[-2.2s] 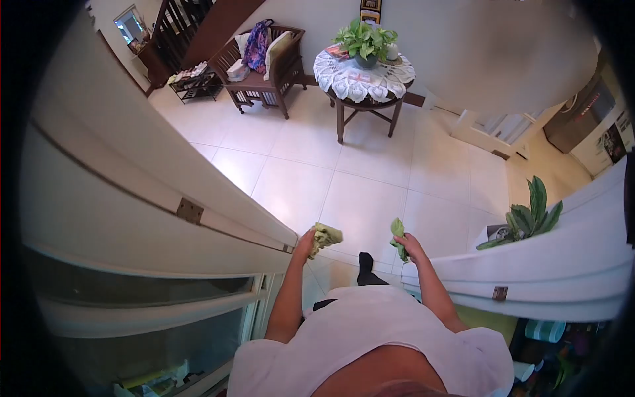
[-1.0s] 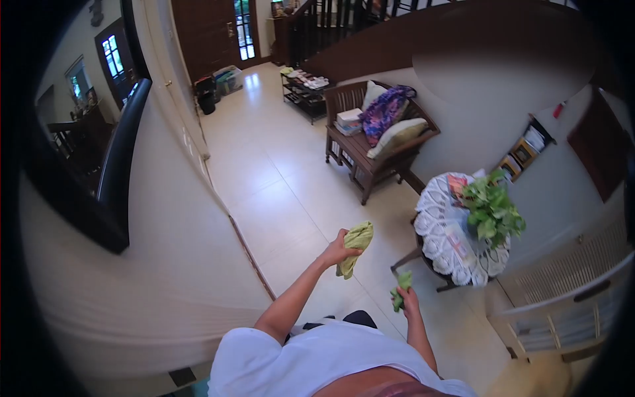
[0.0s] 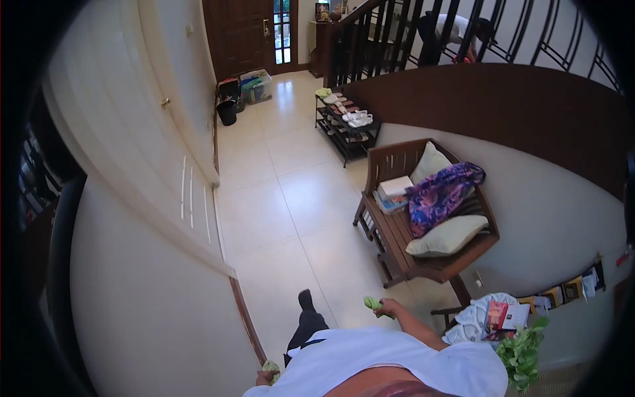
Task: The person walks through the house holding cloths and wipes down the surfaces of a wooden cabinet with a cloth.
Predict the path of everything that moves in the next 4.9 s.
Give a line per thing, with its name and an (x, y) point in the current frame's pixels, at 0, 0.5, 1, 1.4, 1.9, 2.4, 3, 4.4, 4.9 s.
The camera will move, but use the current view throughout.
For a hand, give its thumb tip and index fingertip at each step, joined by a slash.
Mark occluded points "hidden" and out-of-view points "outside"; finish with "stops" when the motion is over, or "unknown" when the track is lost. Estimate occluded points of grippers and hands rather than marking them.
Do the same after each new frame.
yellow-green cloth: (271, 370) (239, 225) (237, 204) (243, 138) (251, 90) (263, 72) (275, 56) (303, 48) (328, 49)
green cloth: (375, 305) (350, 234) (319, 155) (300, 128) (307, 106) (296, 81) (305, 71) (328, 55) (344, 52)
left hand: (278, 370)/(261, 370) (243, 220)/(231, 220) (243, 197)/(230, 202) (240, 156)/(229, 160) (254, 88)/(248, 89) (256, 89)/(252, 92) (277, 55)/(273, 56) (305, 47)/(303, 47) (327, 48)/(327, 49)
right hand: (373, 314)/(379, 305) (341, 236)/(352, 232) (319, 158)/(325, 157) (300, 129)/(305, 132) (305, 106)/(309, 109) (295, 82)/(298, 84) (302, 70)/(306, 73) (326, 54)/(327, 56) (342, 51)/(343, 53)

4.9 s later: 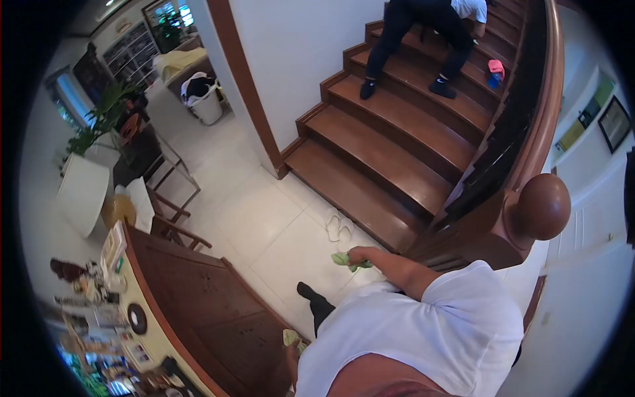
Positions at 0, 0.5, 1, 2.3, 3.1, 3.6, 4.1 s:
yellow-green cloth: (294, 340) (234, 277) (207, 229) (178, 180) (176, 122) (189, 104) (198, 90)
green cloth: (347, 260) (332, 231) (269, 166) (216, 122) (212, 95) (221, 83) (231, 68)
left hand: (298, 343)/(288, 343) (233, 268)/(228, 268) (209, 220)/(208, 230) (178, 175)/(174, 183) (177, 119)/(173, 123) (191, 101)/(187, 106) (199, 86)/(196, 91)
right hand: (351, 268)/(350, 263) (326, 236)/(335, 235) (268, 170)/(274, 169) (213, 123)/(219, 122) (208, 96)/(214, 97) (218, 83)/(223, 84) (227, 69)/(231, 71)

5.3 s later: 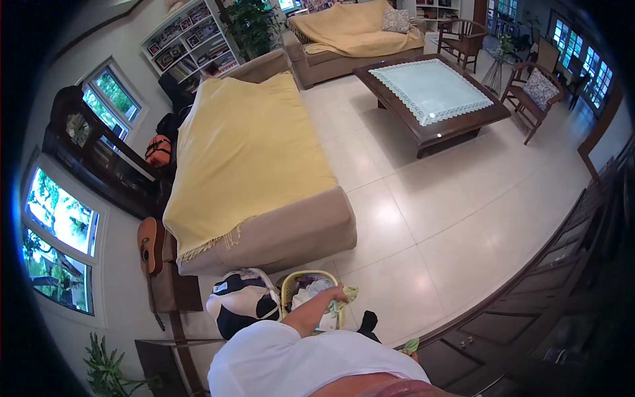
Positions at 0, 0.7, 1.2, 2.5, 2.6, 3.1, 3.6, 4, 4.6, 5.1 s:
yellow-green cloth: (344, 297) (339, 277) (358, 244) (473, 142) (483, 133) (522, 130) (539, 124) (566, 121) (569, 112) (572, 103)
green cloth: (410, 347) (443, 294) (463, 252) (543, 185) (547, 187) (565, 187) (577, 142) (583, 135) (589, 127) (590, 132)
left hand: (349, 303)/(342, 286) (345, 285)/(337, 280) (363, 245)/(355, 244) (481, 140)/(467, 136) (490, 132)/(477, 128) (526, 130)/(520, 128) (543, 125)/(535, 122) (568, 121)/(564, 120) (571, 112)/(566, 110) (574, 103)/(570, 102)
right hand: (403, 351)/(407, 350) (431, 291)/(435, 288) (458, 252)/(462, 252) (541, 182)/(542, 190) (545, 183)/(548, 192) (564, 183)/(566, 193) (577, 140)/(578, 145) (584, 163)/(586, 167) (588, 124)/(590, 129) (589, 130)/(591, 134)

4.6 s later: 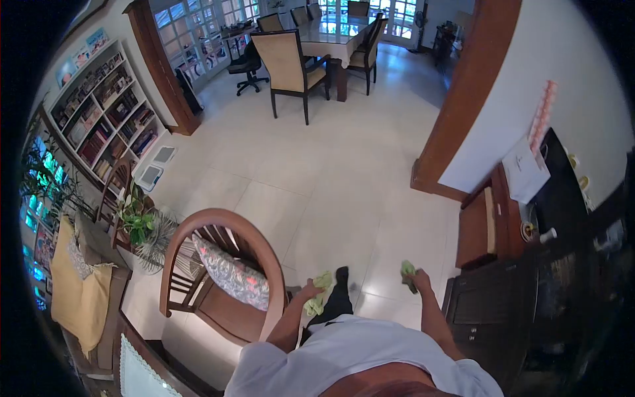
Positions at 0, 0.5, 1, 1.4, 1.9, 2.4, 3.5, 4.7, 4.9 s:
yellow-green cloth: (317, 294) (333, 193) (330, 168) (336, 141) (345, 98) (375, 82) (390, 76) (402, 64) (406, 63)
green cloth: (409, 275) (419, 230) (425, 164) (385, 109) (410, 105) (422, 89) (435, 38) (432, 34) (442, 40)
left hand: (326, 289)/(312, 280) (339, 190)/(327, 187) (332, 169)/(328, 171) (339, 139)/(334, 139) (348, 97)/(340, 95) (381, 85)/(377, 84) (392, 75)/(391, 75) (402, 63)/(401, 63) (405, 62)/(404, 62)
right hand: (404, 275)/(414, 275) (416, 227)/(425, 232) (422, 161)/(428, 168) (385, 107)/(387, 110) (410, 106)/(414, 109) (424, 86)/(425, 90) (441, 35)/(444, 38) (435, 34)/(436, 35) (444, 39)/(446, 42)

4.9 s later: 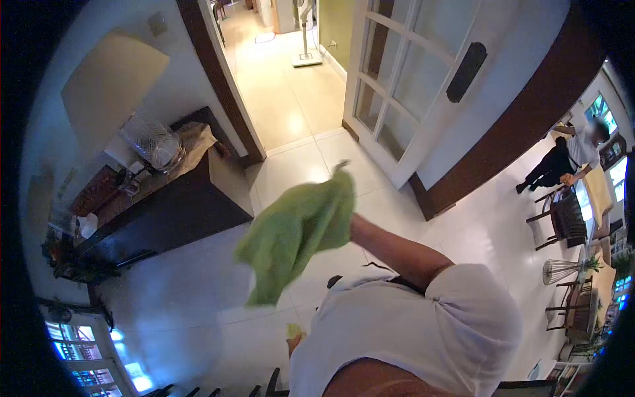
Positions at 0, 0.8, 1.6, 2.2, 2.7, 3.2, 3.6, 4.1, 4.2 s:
yellow-green cloth: (294, 331) (289, 342) (291, 339) (243, 353) (225, 335) (205, 346) (164, 367) (133, 342) (134, 345)
green cloth: (296, 233) (334, 193) (209, 285) (139, 291) (114, 295) (107, 329) (90, 299) (108, 285) (116, 280)
left hand: (299, 334)/(284, 338) (294, 342)/(282, 347) (281, 336)/(286, 342) (236, 350)/(245, 355) (220, 334)/(234, 347) (198, 338)/(212, 349) (157, 363)/(165, 372) (130, 340)/(135, 346) (132, 342)/(138, 349)
right hand: (307, 217)/(294, 210) (368, 164)/(353, 163) (200, 250)/(197, 264) (127, 272)/(130, 283) (103, 283)/(106, 294) (100, 320)/(106, 330) (86, 289)/(88, 296) (106, 282)/(108, 280) (114, 277)/(116, 276)

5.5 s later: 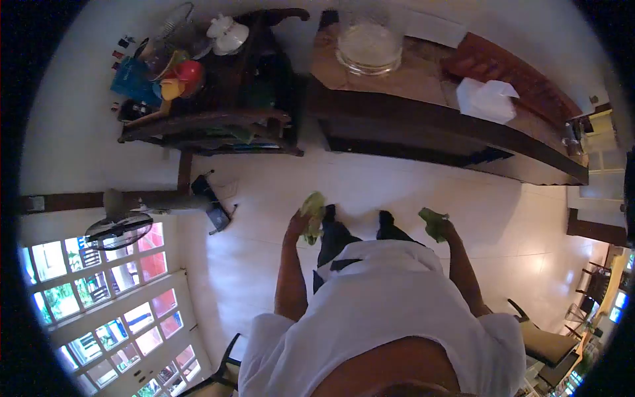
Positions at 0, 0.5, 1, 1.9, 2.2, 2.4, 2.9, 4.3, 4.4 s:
yellow-green cloth: (313, 215) (275, 183) (266, 207) (354, 208) (433, 279) (447, 328) (450, 348) (448, 362) (449, 367)
green cloth: (434, 223) (380, 214) (210, 94) hidden hidden hidden hidden hidden hidden
left hand: (311, 213)/(307, 211) (271, 178)/(273, 174) (264, 204)/(262, 198) (356, 215)/(363, 197) (420, 284)/(435, 267) (436, 331)/(455, 317) (453, 338)/(467, 333) (455, 352)/(469, 354) (452, 353)/(465, 355)
right hand: (430, 227)/(432, 223) (378, 218)/(380, 212) (222, 114)/(222, 105) (370, 234)/(380, 221) (430, 303)/(429, 289) (447, 333)/(447, 321) (442, 360)/(441, 355) (456, 368)/(457, 360) (460, 377)/(462, 370)

